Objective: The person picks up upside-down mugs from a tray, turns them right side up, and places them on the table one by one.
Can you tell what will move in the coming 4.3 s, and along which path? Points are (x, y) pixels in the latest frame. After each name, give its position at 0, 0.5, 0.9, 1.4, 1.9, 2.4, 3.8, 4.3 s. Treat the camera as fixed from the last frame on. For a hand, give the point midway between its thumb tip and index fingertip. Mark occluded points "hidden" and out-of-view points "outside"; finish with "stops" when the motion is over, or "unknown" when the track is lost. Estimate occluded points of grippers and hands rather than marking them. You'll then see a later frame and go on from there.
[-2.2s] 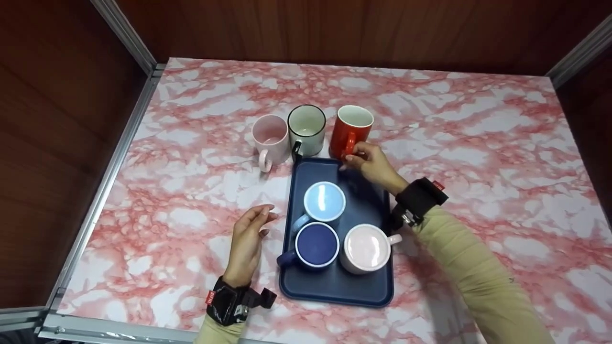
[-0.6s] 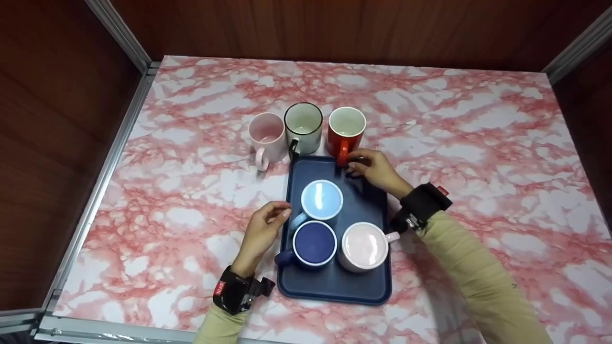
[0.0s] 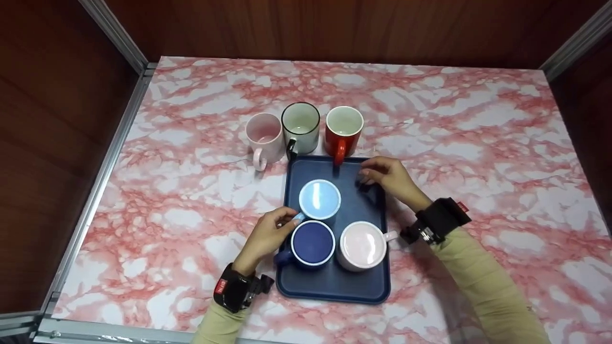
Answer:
light blue mug: (319, 201) (320, 200) (320, 199) (321, 195) (315, 191) (314, 185) (341, 180) (350, 177)
left hand: (304, 215) (304, 212) (306, 209) (307, 202) (302, 196) (297, 191) (317, 200) (328, 202)
right hand: (366, 167) (373, 172) (376, 176) (378, 182) (372, 190) (363, 206) (340, 215) (353, 212)

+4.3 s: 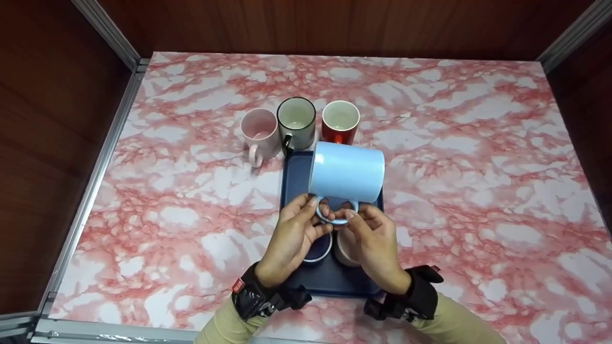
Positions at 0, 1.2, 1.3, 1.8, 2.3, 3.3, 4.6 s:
light blue mug: (346, 173) (351, 174) (357, 172) (384, 151) (396, 141) (383, 135) (376, 128)
left hand: (324, 199) (327, 195) (323, 196) (302, 199) (289, 203) (280, 213) (284, 216)
right hand: (350, 208) (362, 204) (367, 202) (392, 186) (403, 173) (390, 156) (380, 146)

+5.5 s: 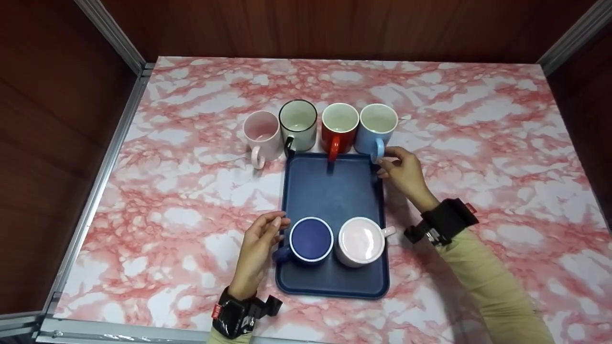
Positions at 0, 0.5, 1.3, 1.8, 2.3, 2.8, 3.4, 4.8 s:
pale pink mug: (361, 242) (361, 242) (361, 242) (361, 242) (361, 242) (361, 242) (359, 242) (362, 210)
left hand: (287, 214) (296, 210) (302, 207) (301, 207) (299, 210) (299, 212) (296, 211) (301, 209)
right hand: (383, 152) (393, 188) (394, 230) (388, 232) (388, 234) (388, 235) (391, 237) (399, 224)

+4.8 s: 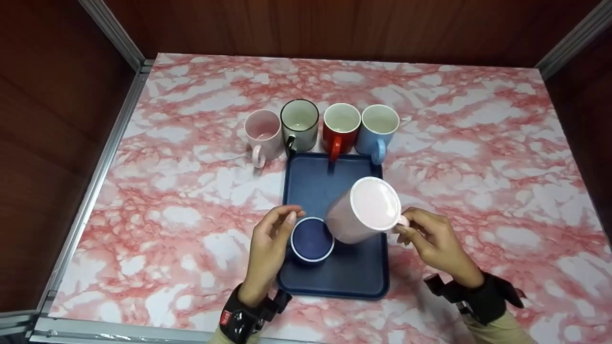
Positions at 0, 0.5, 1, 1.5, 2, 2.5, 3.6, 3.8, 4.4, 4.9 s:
pale pink mug: (364, 210) (361, 192) (362, 188) (369, 178) (389, 174) (398, 162) (416, 157) (415, 157) (411, 146) (414, 135)
left hand: (303, 209) (349, 234) (367, 225) (369, 206) (380, 204) (394, 189) (418, 175) (417, 174) (417, 165) (409, 151)
right hand: (400, 225) (393, 220) (391, 220) (388, 216) (391, 206) (393, 195) (427, 192) stops

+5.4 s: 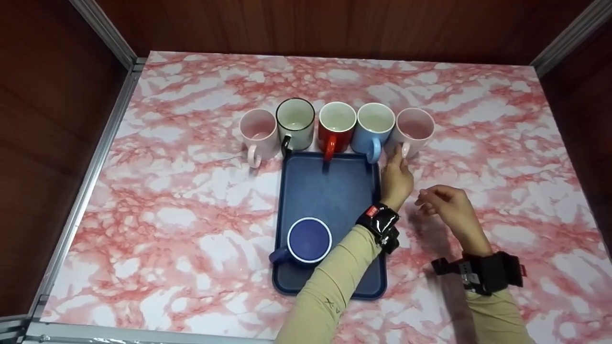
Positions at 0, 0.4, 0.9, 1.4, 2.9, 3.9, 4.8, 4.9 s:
navy blue mug: (308, 242) (308, 242) (308, 242) (308, 242) (309, 242) (326, 219) (331, 213) (332, 212)
left hand: (406, 149) (417, 158) (439, 184) (389, 204) (291, 249) (320, 239) (322, 229) (323, 228)
right hand: (425, 191) (424, 189) (424, 183) (414, 183) (403, 192) (367, 232) (336, 248) (335, 248)

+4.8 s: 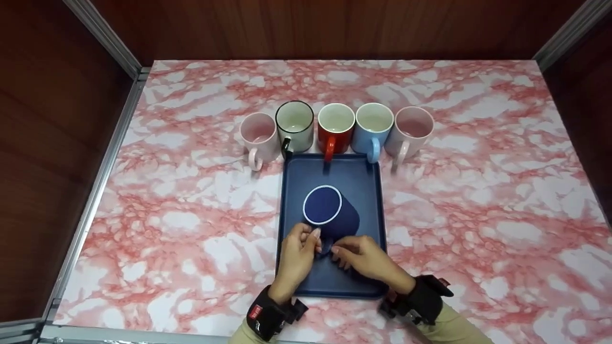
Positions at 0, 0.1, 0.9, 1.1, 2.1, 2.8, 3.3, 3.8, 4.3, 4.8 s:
navy blue mug: (331, 213) (332, 212) (342, 200) (341, 201) (337, 211) (340, 209) (364, 194) (400, 185) (433, 186) (455, 169)
left hand: (323, 229) (324, 228) (334, 224) (334, 226) (330, 239) (340, 229) (326, 214) (313, 211) (299, 210) (294, 209)
right hand: (337, 248) (337, 248) (356, 229) (358, 229) (349, 246) (351, 239) (373, 226) (410, 217) (444, 214) (462, 194)

